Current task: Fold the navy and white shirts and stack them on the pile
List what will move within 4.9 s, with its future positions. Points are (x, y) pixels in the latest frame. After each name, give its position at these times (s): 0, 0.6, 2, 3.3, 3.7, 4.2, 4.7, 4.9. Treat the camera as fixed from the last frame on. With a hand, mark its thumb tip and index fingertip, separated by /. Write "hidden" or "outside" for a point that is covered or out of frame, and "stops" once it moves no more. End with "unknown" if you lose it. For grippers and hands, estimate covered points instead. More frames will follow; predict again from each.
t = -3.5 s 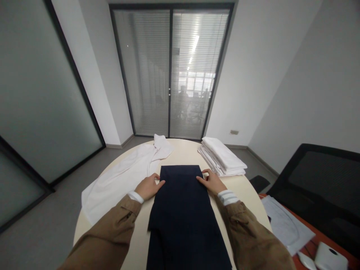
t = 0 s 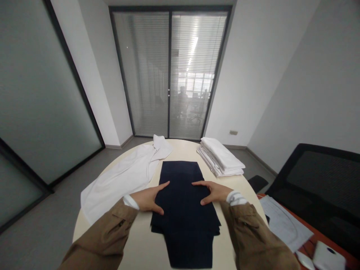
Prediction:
navy shirt: (183, 202) (184, 188) (184, 185) (184, 186) (184, 193) (181, 198) stops
left hand: (163, 213)/(168, 183) (170, 207)/(173, 181) (170, 199)/(172, 193) (180, 218)/(193, 206) (183, 207)/(189, 202) (177, 175)/(173, 166) (170, 175)/(166, 166) (169, 176)/(162, 167)
right hand: (202, 205)/(191, 184) (201, 195)/(195, 180) (207, 207)/(201, 200) (190, 176)/(189, 169) (175, 176)/(175, 166) (180, 175)/(180, 166) (193, 172)/(195, 165) (193, 172)/(197, 165)

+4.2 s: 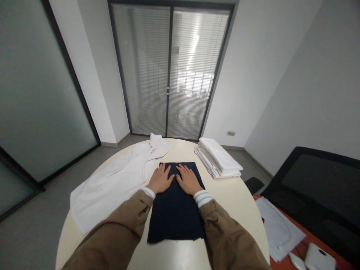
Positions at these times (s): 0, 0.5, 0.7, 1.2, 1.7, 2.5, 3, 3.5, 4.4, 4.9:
navy shirt: (177, 200) (180, 197) (179, 198) (180, 193) (177, 186) (179, 185) (178, 184) (180, 183) (181, 190) (176, 190)
left hand: (173, 175)/(170, 166) (166, 175)/(162, 166) (165, 176)/(158, 167) (166, 175)/(164, 174) (164, 170)/(163, 166) (162, 177)/(165, 166) (165, 173)/(165, 167) (164, 172)/(165, 167) (162, 166)/(165, 164) (177, 191)/(170, 174)
right hand: (177, 175)/(177, 167) (190, 173)/(193, 166) (190, 173)/(195, 165) (191, 172)/(197, 167) (189, 174)/(191, 171) (193, 177)/(190, 173) (193, 175)/(194, 175) (196, 177)/(199, 178) (201, 177)/(192, 174) (175, 187)/(175, 173)

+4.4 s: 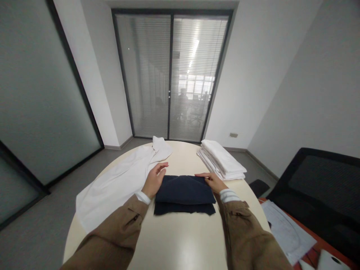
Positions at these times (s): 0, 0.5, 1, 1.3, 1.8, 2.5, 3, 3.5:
navy shirt: (184, 194) (180, 193) (182, 194) (184, 194) (184, 194) (185, 187) (185, 186) (191, 174)
left hand: (166, 169)/(169, 167) (180, 194)/(173, 177) (184, 202)/(184, 183) (185, 204)/(183, 182) (172, 183)/(166, 174) (171, 175)/(168, 168) (168, 172)/(166, 169) (161, 170)/(166, 170)
right hand: (204, 180)/(195, 177) (178, 190)/(178, 176) (186, 187)/(183, 176) (192, 180)/(194, 175) (201, 176)/(199, 172) (202, 174)/(203, 165) (198, 181)/(198, 173) (204, 168)/(205, 160)

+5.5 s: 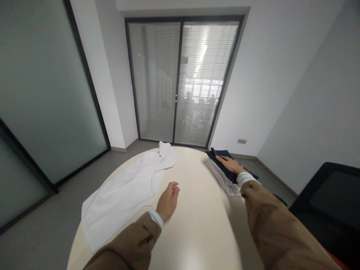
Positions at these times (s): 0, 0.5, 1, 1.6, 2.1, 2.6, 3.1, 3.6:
white collared shirt: (126, 189) (125, 193) (158, 189) (157, 189) (162, 188) (162, 185) (162, 194) (171, 199)
left hand: (177, 187)/(178, 185) (152, 190)/(152, 187) (176, 186)/(178, 189) (129, 172)/(127, 170) (131, 172)/(123, 164) (166, 194)/(165, 190) (133, 172)/(132, 170) (129, 168)/(128, 163)

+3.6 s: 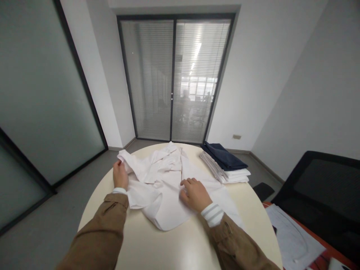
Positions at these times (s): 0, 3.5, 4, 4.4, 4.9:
white collared shirt: (168, 187) (177, 205) (177, 206) (176, 205) (169, 203)
left hand: (128, 162)/(127, 157) (156, 172)/(152, 169) (154, 182)/(156, 175) (154, 181)/(149, 179) (162, 173)/(165, 174)
right hand: (183, 194)/(182, 187) outside/(127, 261) outside/(118, 260) outside (179, 167)/(187, 169)

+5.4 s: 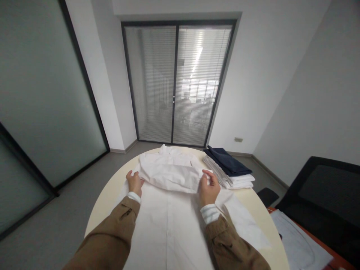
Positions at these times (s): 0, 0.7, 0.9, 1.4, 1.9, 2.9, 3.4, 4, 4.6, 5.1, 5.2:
white collared shirt: (171, 208) (171, 206) (170, 207) (170, 207) (170, 206) (176, 210) (176, 209) (175, 208) (175, 211) stops
left hand: (137, 171)/(133, 169) (139, 174)/(133, 168) (139, 173)/(134, 167) (138, 170)/(135, 168) (141, 175)/(137, 168) (175, 191)/(174, 180) (188, 217)/(196, 203) (190, 218)/(197, 203) (188, 203)/(191, 187) (187, 198)/(186, 180) (183, 191)/(182, 176)
right hand: (205, 175)/(204, 171) (191, 181)/(189, 185) (188, 184)/(190, 190) (203, 195)/(202, 196) (192, 194)/(189, 186) (204, 195)/(198, 185) (220, 200)/(226, 191) (223, 200)/(226, 199) (219, 186)/(225, 187) (221, 181)/(217, 176) (205, 187)/(201, 182)

